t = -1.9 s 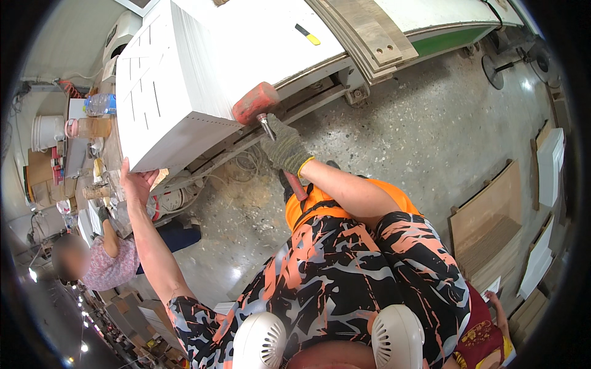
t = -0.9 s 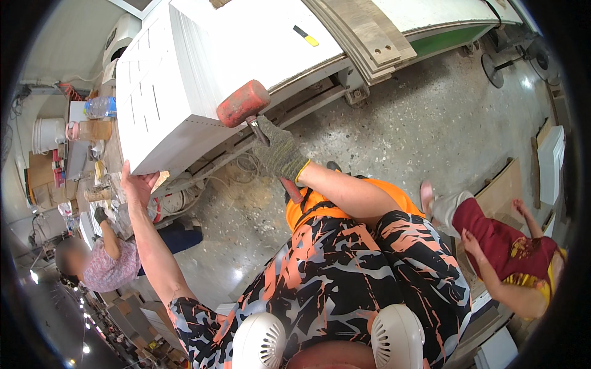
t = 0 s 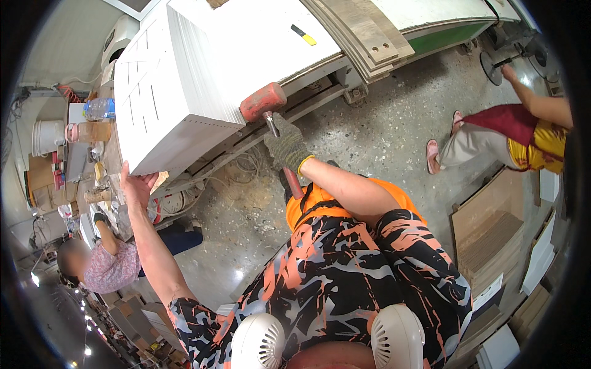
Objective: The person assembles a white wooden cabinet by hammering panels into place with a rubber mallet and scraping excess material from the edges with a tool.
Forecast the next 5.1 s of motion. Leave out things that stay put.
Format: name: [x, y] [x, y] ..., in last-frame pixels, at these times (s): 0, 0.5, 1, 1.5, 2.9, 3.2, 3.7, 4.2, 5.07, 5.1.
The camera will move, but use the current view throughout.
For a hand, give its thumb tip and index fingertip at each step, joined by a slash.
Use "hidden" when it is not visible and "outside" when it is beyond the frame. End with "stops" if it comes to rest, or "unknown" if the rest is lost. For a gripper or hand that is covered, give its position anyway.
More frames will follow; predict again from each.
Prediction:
red rubber mallet: [269, 117] [268, 122] [270, 126] [268, 108] [269, 6] stops
black scraper blade with yellow handle: [304, 35] [304, 35] [304, 35] [304, 35] hidden hidden [316, 52] [266, 97] [178, 225] [179, 226]
left hand: [125, 162]/[141, 157] [125, 162]/[141, 158] [125, 163]/[142, 158] [127, 162]/[143, 158] [138, 160]/[156, 157] [136, 160]/[155, 156] [137, 190]/[142, 181] [238, 197]/[235, 191] [199, 203]/[199, 205] [199, 203]/[199, 205]
right hand: [267, 137]/[273, 116] [267, 141]/[273, 122] [269, 143]/[274, 124] [270, 128]/[275, 107] [296, 56]/[301, 39] [307, 77]/[298, 64] [325, 55]/[319, 43] [282, 84]/[279, 84] [205, 213]/[205, 207] [205, 213]/[206, 208]

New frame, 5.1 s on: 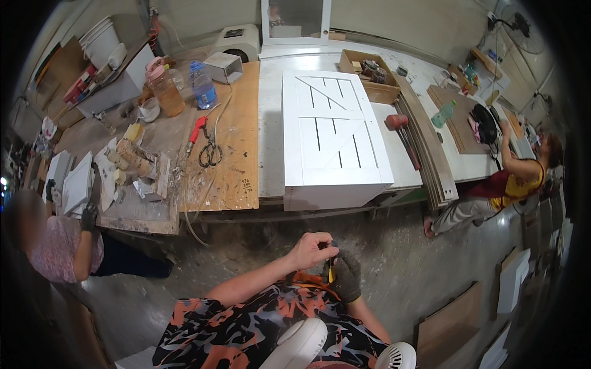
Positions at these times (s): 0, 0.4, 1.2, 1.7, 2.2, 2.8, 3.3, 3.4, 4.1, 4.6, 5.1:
black scraper blade with yellow handle: [331, 262] [359, 258] [377, 225] [360, 207] [358, 206] [361, 208] [362, 209] [363, 209] [365, 211] [361, 207] [365, 205]
left hand: [336, 250]/[326, 251] [343, 263]/[335, 263] [363, 183]/[386, 160] [362, 178]/[376, 152] [361, 179]/[376, 152] [364, 177]/[379, 151] [363, 171]/[377, 149] [363, 166]/[377, 147] stops
right hand: [335, 260]/[330, 256] [349, 268]/[347, 262] [367, 227]/[368, 223] [350, 211]/[354, 208] [347, 211]/[353, 207] [348, 209]/[355, 207] [339, 181]/[342, 174] [338, 172]/[338, 164] [354, 214]/[359, 212] [349, 206]/[356, 203] [349, 195]/[355, 186]

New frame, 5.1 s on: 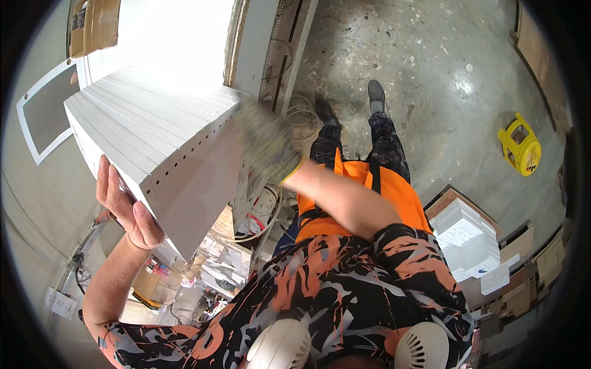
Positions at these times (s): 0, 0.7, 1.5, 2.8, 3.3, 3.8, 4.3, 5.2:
black scraper blade with yellow handle: [247, 91] [241, 86] [254, 86] hidden [92, 274] [212, 101] [253, 86] [246, 82]
right hand: [200, 174]/[187, 158] [196, 171]/[183, 150] [262, 101]/[259, 82] [172, 217]/[151, 190] [155, 238]/[140, 225] [180, 196]/[161, 166] [263, 109]/[252, 85] [216, 145]/[207, 126]

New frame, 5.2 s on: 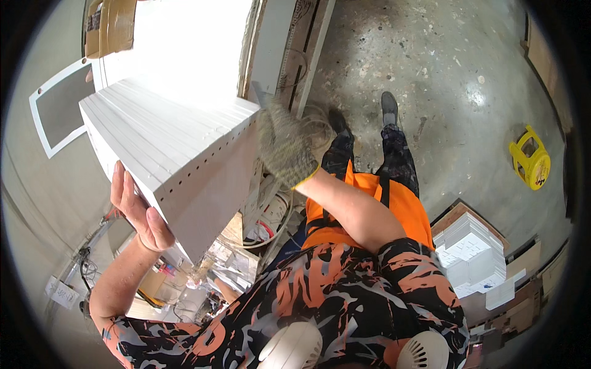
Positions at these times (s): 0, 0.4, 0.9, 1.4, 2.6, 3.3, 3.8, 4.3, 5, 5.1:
black scraper blade with yellow handle: [260, 95] hidden hidden hidden hidden [261, 105] hidden hidden [157, 216] [152, 235]
right hand: [229, 155]/[220, 136] [203, 195]/[189, 170] [198, 212]/[186, 199] [199, 205]/[182, 182] [179, 219]/[161, 190] [269, 121]/[269, 103] [186, 234]/[156, 208] [182, 236]/[168, 213] [195, 232]/[164, 202] [192, 239]/[158, 215]

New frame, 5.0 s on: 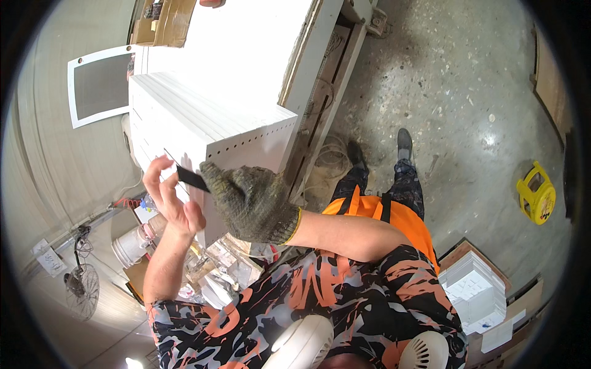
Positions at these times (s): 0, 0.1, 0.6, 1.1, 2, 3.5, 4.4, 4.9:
black scraper blade with yellow handle: [194, 179] [183, 196] [185, 200] [183, 201] hidden outside outside [270, 25]
left hand: [194, 198]/[182, 174] [203, 219]/[198, 187] [160, 193]/[185, 202] [157, 191]/[183, 201] [266, 181]/[256, 185] [287, 117]/[295, 129] [275, 144]/[276, 149] [201, 220]/[194, 214]
right hand: [222, 205]/[208, 165] [218, 212]/[197, 176] [231, 167]/[226, 129] [190, 173]/[182, 121] [286, 197]/[274, 166] outside [396, 3]/outside [292, 18]/[284, 9]

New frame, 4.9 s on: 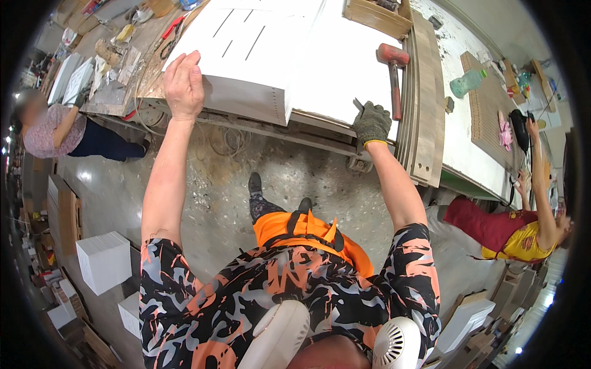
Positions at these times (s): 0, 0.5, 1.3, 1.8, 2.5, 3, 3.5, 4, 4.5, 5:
red rubber mallet: [393, 69] [396, 66] [376, 104] [337, 124] [313, 117] [317, 121] [313, 125] [310, 124] [307, 123] [309, 139]
left hand: [198, 66]/[199, 55] [201, 70]/[203, 57] [201, 68]/[203, 55] [202, 66]/[204, 54] [202, 66]/[203, 54] [201, 66]/[203, 54] [201, 66]/[202, 54] [214, 66]/[211, 57] [207, 67]/[206, 56] [200, 67]/[201, 55]
right hand: [363, 116]/[370, 110] [379, 81]/[388, 79] [355, 111]/[355, 107] [322, 129]/[323, 140] [300, 123]/[299, 126] [303, 126]/[303, 124] [300, 131]/[300, 135] [306, 128]/[306, 126] [301, 131]/[299, 131] [296, 140]/[297, 145]

